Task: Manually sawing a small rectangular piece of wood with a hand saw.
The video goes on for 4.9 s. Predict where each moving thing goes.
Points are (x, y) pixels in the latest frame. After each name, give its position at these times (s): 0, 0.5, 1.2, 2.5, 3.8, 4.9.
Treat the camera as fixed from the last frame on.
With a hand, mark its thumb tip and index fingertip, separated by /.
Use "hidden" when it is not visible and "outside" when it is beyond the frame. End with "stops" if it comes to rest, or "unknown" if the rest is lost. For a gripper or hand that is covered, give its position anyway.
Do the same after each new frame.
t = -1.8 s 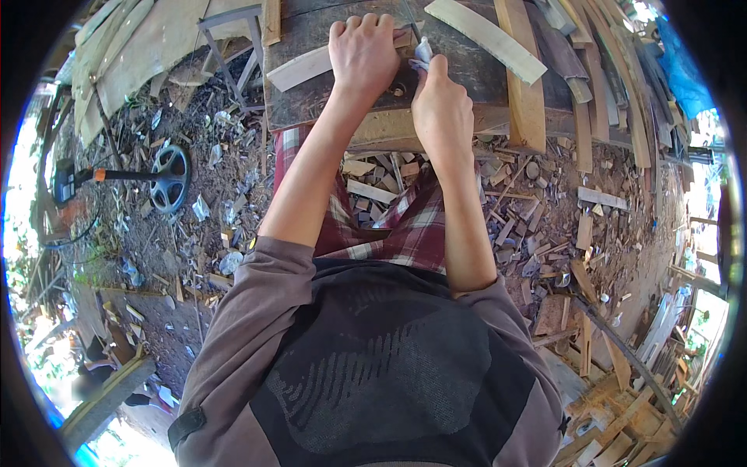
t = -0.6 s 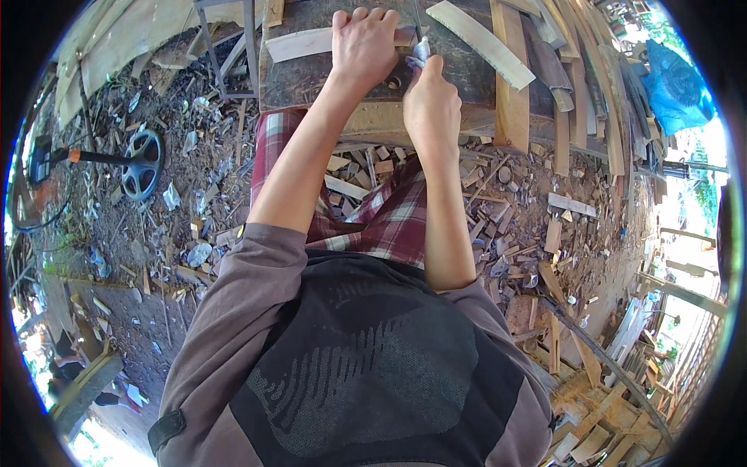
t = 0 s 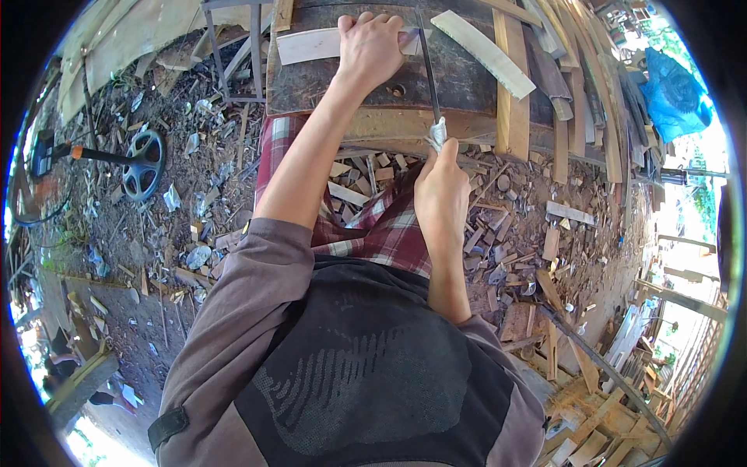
small pale rectangular wood piece: (334, 43) (335, 51) (337, 48) (329, 50) (333, 45) (326, 69)
hand saw blade with cloth-wrapped handle: (431, 84) (425, 39) (428, 80) (445, 83) (513, 100) (411, 76)
left hand: (399, 38)/(396, 32) (393, 45)/(396, 39) (401, 38)/(395, 33) (391, 34)/(385, 28) (377, 28)/(377, 18) (377, 68)/(386, 51)
right hand: (433, 158)/(442, 160) (430, 80)/(437, 81) (430, 160)/(437, 152) (449, 164)/(454, 158) (503, 181)/(509, 177) (425, 155)/(440, 119)

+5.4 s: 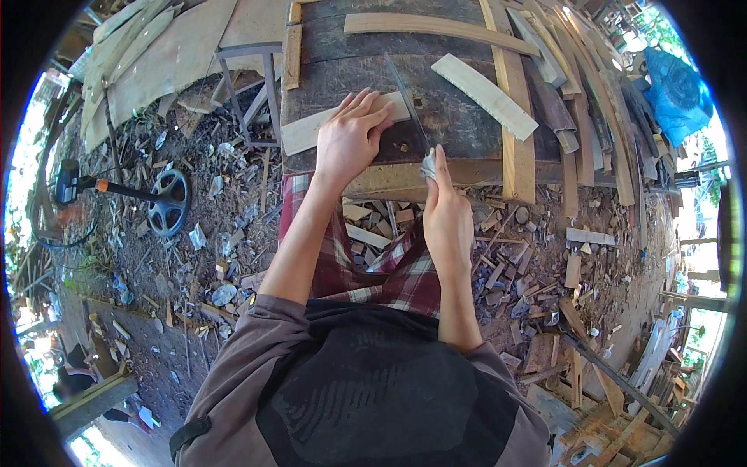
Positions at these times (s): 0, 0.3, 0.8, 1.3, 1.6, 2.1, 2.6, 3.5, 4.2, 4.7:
small pale rectangular wood piece: (336, 124) (328, 130) (334, 127) (336, 127) (337, 126) (347, 126) stops
hand saw blade with cloth-wrapped handle: (413, 113) (412, 136) (419, 129) (421, 131) (429, 156) (429, 149) (434, 164) (431, 140) (432, 143) (435, 155)
left hand: (386, 121)/(393, 103) (374, 129)/(382, 116) (386, 125)/(391, 111) (387, 123)/(393, 110) (390, 125)/(396, 111) (397, 136)/(406, 121) (402, 134)/(409, 118) (401, 130)/(409, 116) stops
right hand: (433, 187)/(443, 150) (431, 218)/(442, 175) (427, 192)/(441, 154) (426, 192)/(442, 154) (439, 235)/(455, 196) (431, 217)/(446, 180) (433, 238)/(451, 199) (434, 206)/(445, 174) (435, 206)/(446, 183) (448, 230)/(455, 204)

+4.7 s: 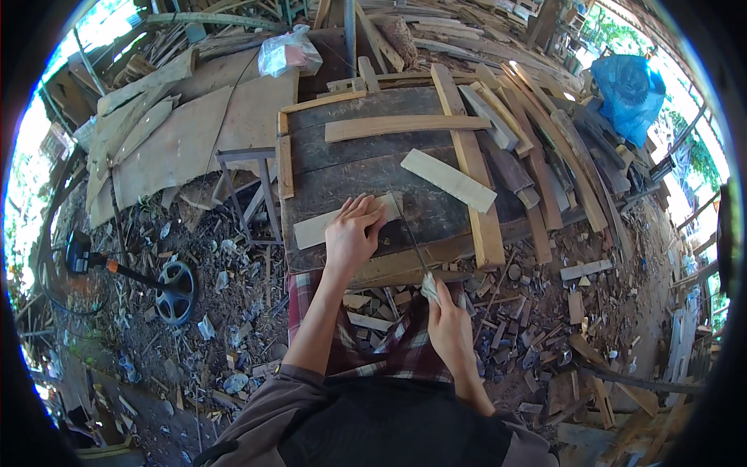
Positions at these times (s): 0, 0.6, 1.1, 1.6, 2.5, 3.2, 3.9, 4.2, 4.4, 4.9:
hand saw blade with cloth-wrapped handle: (413, 241) (415, 241) (411, 221) (410, 224) (409, 222) (415, 241) (414, 247) (409, 216) (411, 227) (407, 211)
right hand: (434, 302)/(436, 279) (430, 300)/(435, 278) (424, 286)/(433, 266) (428, 290)/(434, 278) (420, 279)/(428, 277) (430, 299)/(437, 299) (429, 307)/(435, 307) (420, 269)/(427, 268) (422, 282)/(429, 280) (417, 257)/(425, 257)

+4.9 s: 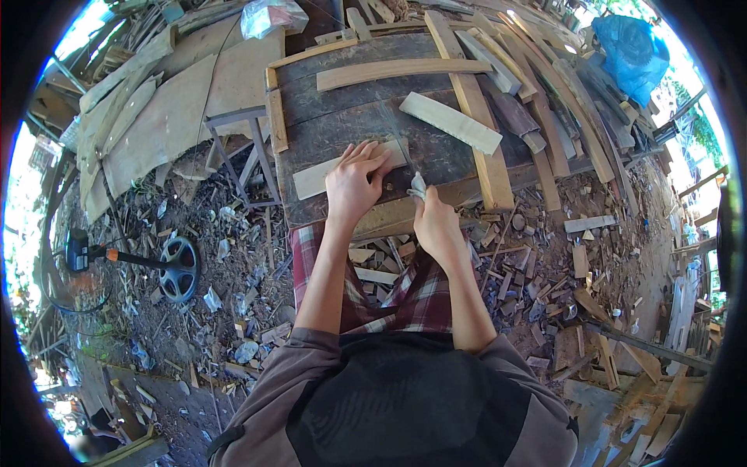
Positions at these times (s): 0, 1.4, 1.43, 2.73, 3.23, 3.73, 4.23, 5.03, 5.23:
hand saw blade with cloth-wrapped handle: (406, 155) (408, 159) (409, 162) (405, 161) (406, 158) (404, 155) (417, 169) (410, 157) (418, 185)
right hand: (420, 202)/(428, 202) (423, 217)/(431, 215) (422, 216)/(431, 215) (426, 216)/(435, 220) (419, 209)/(429, 206) (420, 210)/(430, 210) (425, 224)/(435, 224) (428, 211)/(432, 201) (437, 249)/(442, 242)

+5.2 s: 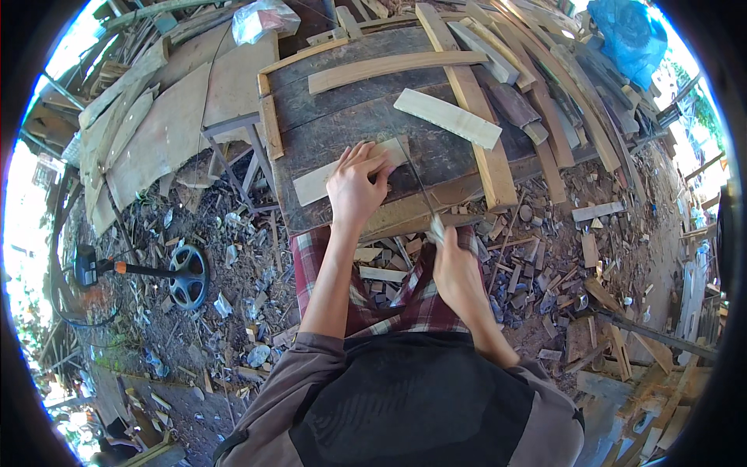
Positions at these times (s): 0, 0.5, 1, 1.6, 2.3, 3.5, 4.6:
small pale rectangular wood piece: (341, 173) (336, 171) (343, 163) (342, 149) (328, 147) stops
hand saw blade with cloth-wrapped handle: (419, 182) (405, 158) (426, 181) (420, 172) (416, 155) (406, 137) (415, 156)
left hand: (389, 167)/(385, 152) (378, 162)/(379, 146) (381, 158)/(379, 141) (387, 143)/(378, 135) (378, 128)/(375, 123) stops
right hand: (442, 247)/(447, 239) (433, 218)/(441, 208) (449, 252)/(458, 254) (439, 238)/(447, 235) (436, 224)/(442, 218) (432, 193)/(435, 188) (438, 221)/(444, 219)

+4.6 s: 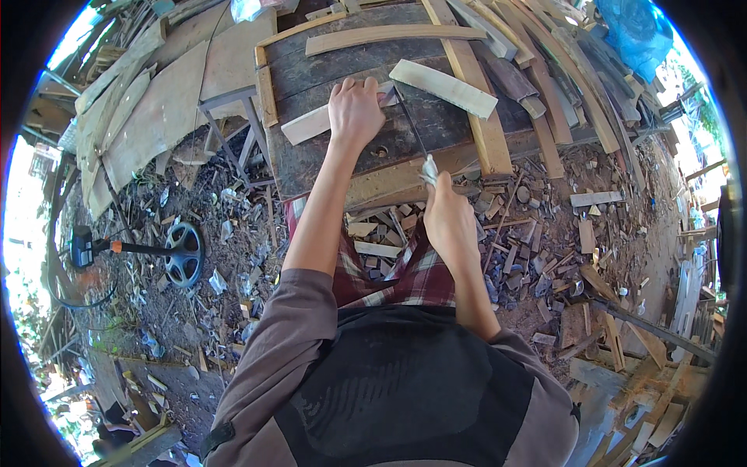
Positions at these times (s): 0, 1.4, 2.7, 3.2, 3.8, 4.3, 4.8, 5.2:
hand saw blade with cloth-wrapped handle: (412, 125) (408, 111) (415, 129) (415, 127) (407, 100) (418, 127) (417, 114) (409, 107)
right hand: (434, 191)/(440, 189) (426, 164)/(430, 161) (441, 197)/(446, 193) (439, 193)/(445, 192) (423, 149)/(427, 146) (433, 184)/(440, 184) (432, 163)/(440, 167) (430, 156)/(435, 156)

